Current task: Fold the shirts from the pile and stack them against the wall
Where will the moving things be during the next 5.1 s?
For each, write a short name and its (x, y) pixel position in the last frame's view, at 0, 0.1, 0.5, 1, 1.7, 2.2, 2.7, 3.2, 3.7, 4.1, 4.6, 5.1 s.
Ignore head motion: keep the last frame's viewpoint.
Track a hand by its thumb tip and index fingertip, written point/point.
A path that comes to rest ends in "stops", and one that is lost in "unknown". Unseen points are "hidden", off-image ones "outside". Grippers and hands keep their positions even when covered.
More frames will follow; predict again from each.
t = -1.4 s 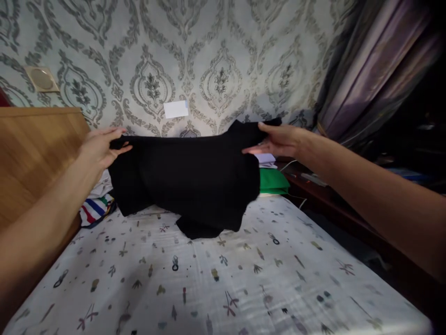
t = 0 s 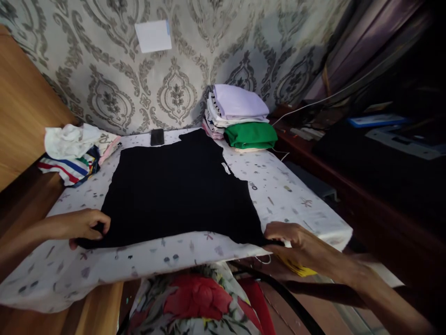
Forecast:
black T-shirt: (178, 191) (178, 192) (181, 193) (180, 192) (176, 189) (176, 200) (179, 197) (182, 202) (171, 195) (170, 191) (175, 204) (171, 205)
left hand: (100, 238)/(102, 238) (102, 237)/(98, 239) (168, 196)/(172, 181) (149, 156)/(149, 149) (134, 154)/(135, 155) (126, 172)/(132, 174) (142, 161)/(143, 161) (129, 167)/(125, 161) (125, 164)/(120, 162) (157, 228)/(159, 219) (192, 176)/(197, 178) (187, 180)/(196, 176)

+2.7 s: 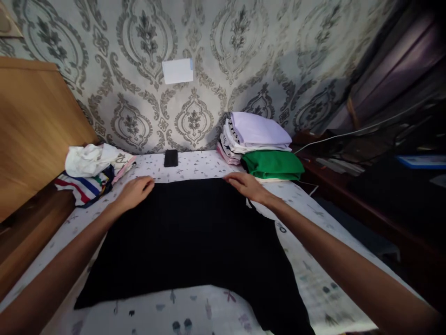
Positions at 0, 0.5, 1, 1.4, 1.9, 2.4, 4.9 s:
black T-shirt: (192, 233) (193, 234) (182, 229) (183, 227) (187, 241) (182, 242) (184, 209)
left hand: (155, 186)/(155, 186) (139, 189)/(137, 182) (136, 188)/(131, 184) (164, 277)/(168, 262) (208, 209)/(212, 212) (202, 214)/(212, 209) unknown
right hand: (228, 182)/(221, 181) (223, 182)/(227, 175) (242, 221)/(233, 211) outside/(284, 297) (238, 210)/(230, 203) (243, 220)/(231, 214) (274, 230)/(264, 222)

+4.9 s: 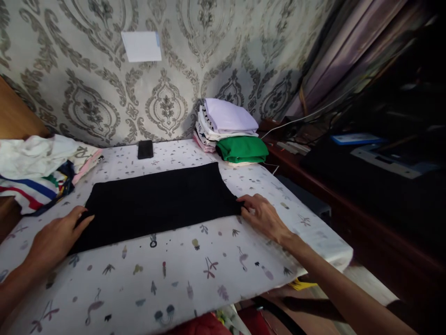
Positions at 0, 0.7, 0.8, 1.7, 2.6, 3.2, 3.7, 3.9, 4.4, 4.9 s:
black T-shirt: (162, 200) (158, 201) (160, 199) (166, 201) (166, 200) (186, 192) (191, 192) (192, 192) (195, 194) (195, 191)
right hand: (245, 207)/(236, 202) (195, 188)/(198, 174) (197, 187)/(200, 174) (208, 182)/(207, 173) (82, 242)/(79, 240) (166, 215)/(167, 205) (183, 209)/(184, 202) (183, 213)/(182, 205) (166, 197)/(164, 180) (159, 192)/(162, 183)

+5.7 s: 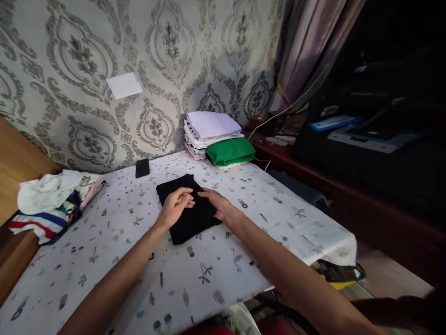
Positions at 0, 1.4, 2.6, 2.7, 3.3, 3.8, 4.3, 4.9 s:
black T-shirt: (190, 212) (186, 203) (183, 202) (184, 205) (190, 208) (172, 214) (177, 193) (214, 121)
left hand: (192, 193)/(192, 190) (167, 185)/(166, 185) (172, 246)/(183, 233) (173, 249)/(183, 233) (183, 218)/(179, 215) (144, 213)/(147, 211) (166, 197)/(158, 186) unknown
right hand: (197, 191)/(190, 191) (191, 218)/(187, 204) (196, 211)/(190, 203) (198, 212)/(191, 203) (187, 186)/(192, 180) (198, 186)/(203, 181) (200, 172)/(199, 171) (221, 111)/(225, 103)

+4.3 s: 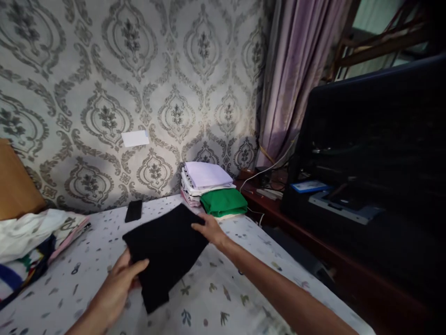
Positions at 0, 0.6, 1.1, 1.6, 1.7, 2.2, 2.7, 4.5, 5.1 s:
black T-shirt: (166, 249) (208, 172) stops
small white T-shirt with cartoon print: (29, 234) (29, 234) (29, 234) (28, 227) (27, 220) (143, 269) (138, 272) (159, 263) (154, 197)
multicolour striped shirt: (19, 274) (19, 274) (19, 274) (19, 274) (19, 274) (19, 274) outside (41, 230) (41, 230)
right hand: (192, 224)/(191, 222) (214, 165)/(218, 159) (196, 172)/(199, 165) (194, 177)/(195, 173) (174, 190)/(175, 188) (147, 257)/(164, 262) (143, 260)/(161, 268) (124, 249)/(133, 261) (201, 148)/(200, 154)

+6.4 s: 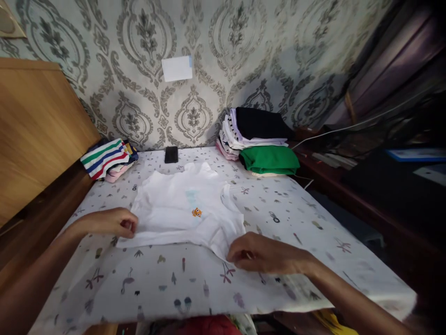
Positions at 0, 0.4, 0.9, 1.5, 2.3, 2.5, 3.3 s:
small white T-shirt with cartoon print: (185, 207) (186, 209) (188, 203) (189, 204) (186, 198) (185, 199) (186, 214)
left hand: (133, 230)/(130, 232) (154, 173)/(152, 169) (155, 167)/(153, 168) (182, 188)/(180, 178) (163, 214)/(168, 206) (156, 231)/(160, 228) (190, 208)/(194, 196)
right hand: (234, 258)/(229, 262) (205, 165)/(209, 168) (207, 154)/(205, 155) (193, 181)/(192, 173) (211, 209)/(205, 208) (219, 243)/(219, 244) (207, 171)/(206, 169)

